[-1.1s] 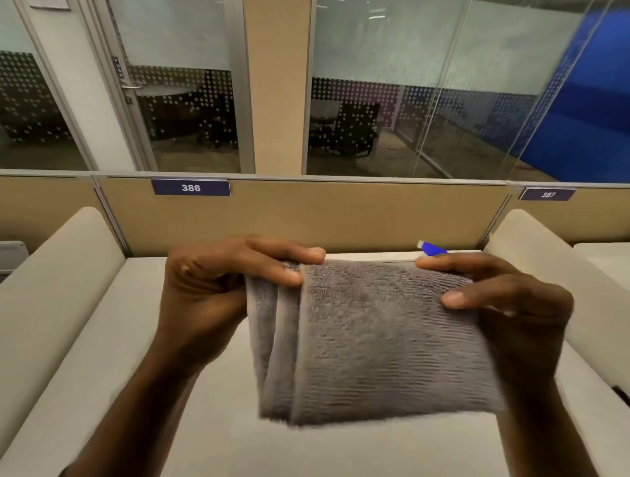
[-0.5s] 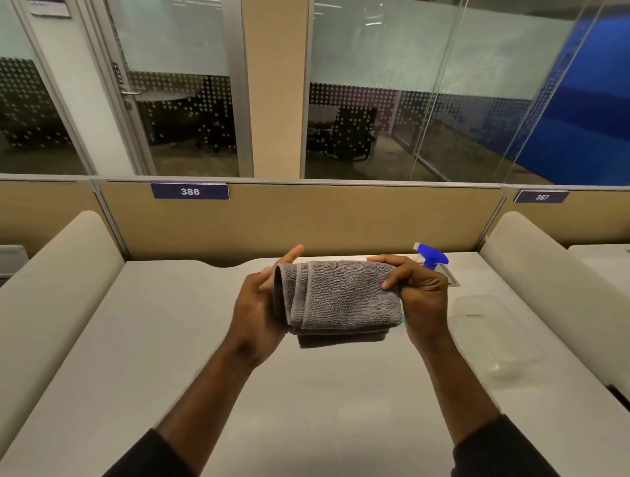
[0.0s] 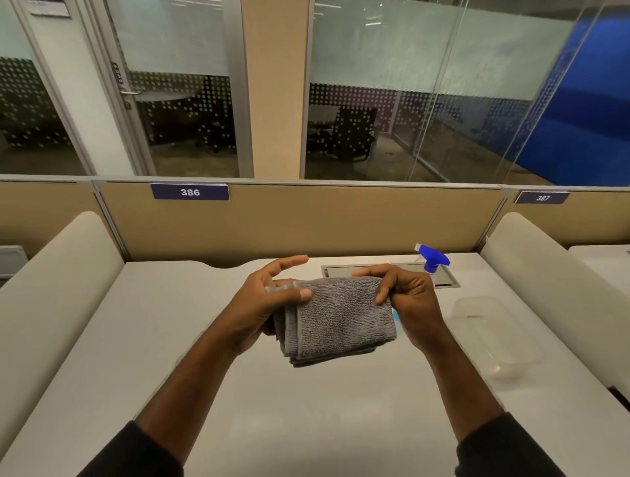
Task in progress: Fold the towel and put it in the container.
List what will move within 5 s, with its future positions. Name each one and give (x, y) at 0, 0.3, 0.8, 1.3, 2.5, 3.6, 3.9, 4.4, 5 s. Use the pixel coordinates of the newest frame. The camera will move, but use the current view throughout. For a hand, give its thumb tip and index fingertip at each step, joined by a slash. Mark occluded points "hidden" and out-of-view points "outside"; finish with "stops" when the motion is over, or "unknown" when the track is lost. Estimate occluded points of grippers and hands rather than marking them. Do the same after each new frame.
gray towel: (337, 319) (328, 302) (326, 296) (333, 333) (383, 301) (606, 280) (593, 288) (564, 300) (547, 310)
left hand: (312, 293)/(306, 257) (303, 291)/(295, 253) (298, 304)/(287, 264) (336, 304)/(342, 238) (337, 286)/(326, 252) (498, 293)/(485, 287) (497, 306)/(484, 301) (490, 319)/(483, 318) (489, 324)/(477, 315)
right hand: (378, 299)/(375, 298) (376, 270)/(358, 261) (358, 287)/(407, 222) (320, 300)/(376, 222) (410, 310)/(412, 298) (547, 295)/(548, 297) (534, 303)/(547, 310) (517, 321)/(526, 321) (506, 323)/(510, 325)

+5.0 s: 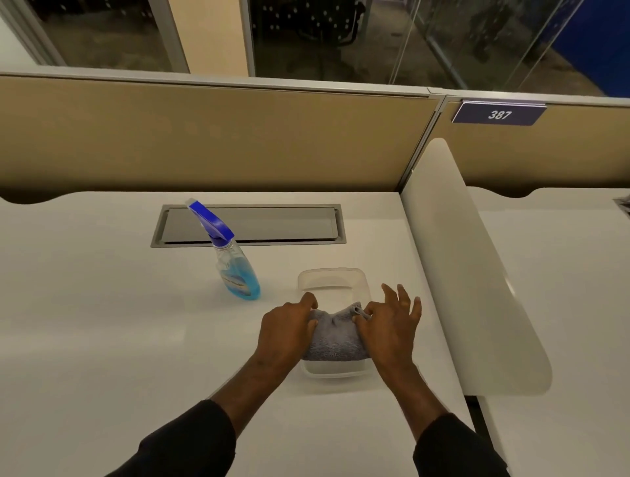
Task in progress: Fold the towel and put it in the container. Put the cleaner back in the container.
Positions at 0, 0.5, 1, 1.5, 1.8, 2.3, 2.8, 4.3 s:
gray towel: (336, 336) (334, 343) (320, 351) (318, 354) (325, 350) stops
blue cleaner spray bottle: (231, 259) (231, 259) (231, 259) (231, 259) (231, 259) (229, 264) (253, 244) (334, 273)
left hand: (320, 314)/(313, 298) (324, 343)/(315, 311) (321, 324)/(295, 289) (322, 329)/(297, 290) (276, 327)/(270, 304) (214, 279)/(198, 257) (234, 264)/(225, 244) (328, 285)/(316, 267)
right hand: (353, 310)/(366, 309) (348, 319)/(363, 305) (319, 343)/(311, 316) (318, 350)/(313, 329) (312, 319)/(309, 301) (209, 251)/(239, 231) (239, 224)/(258, 210) (339, 259)/(352, 240)

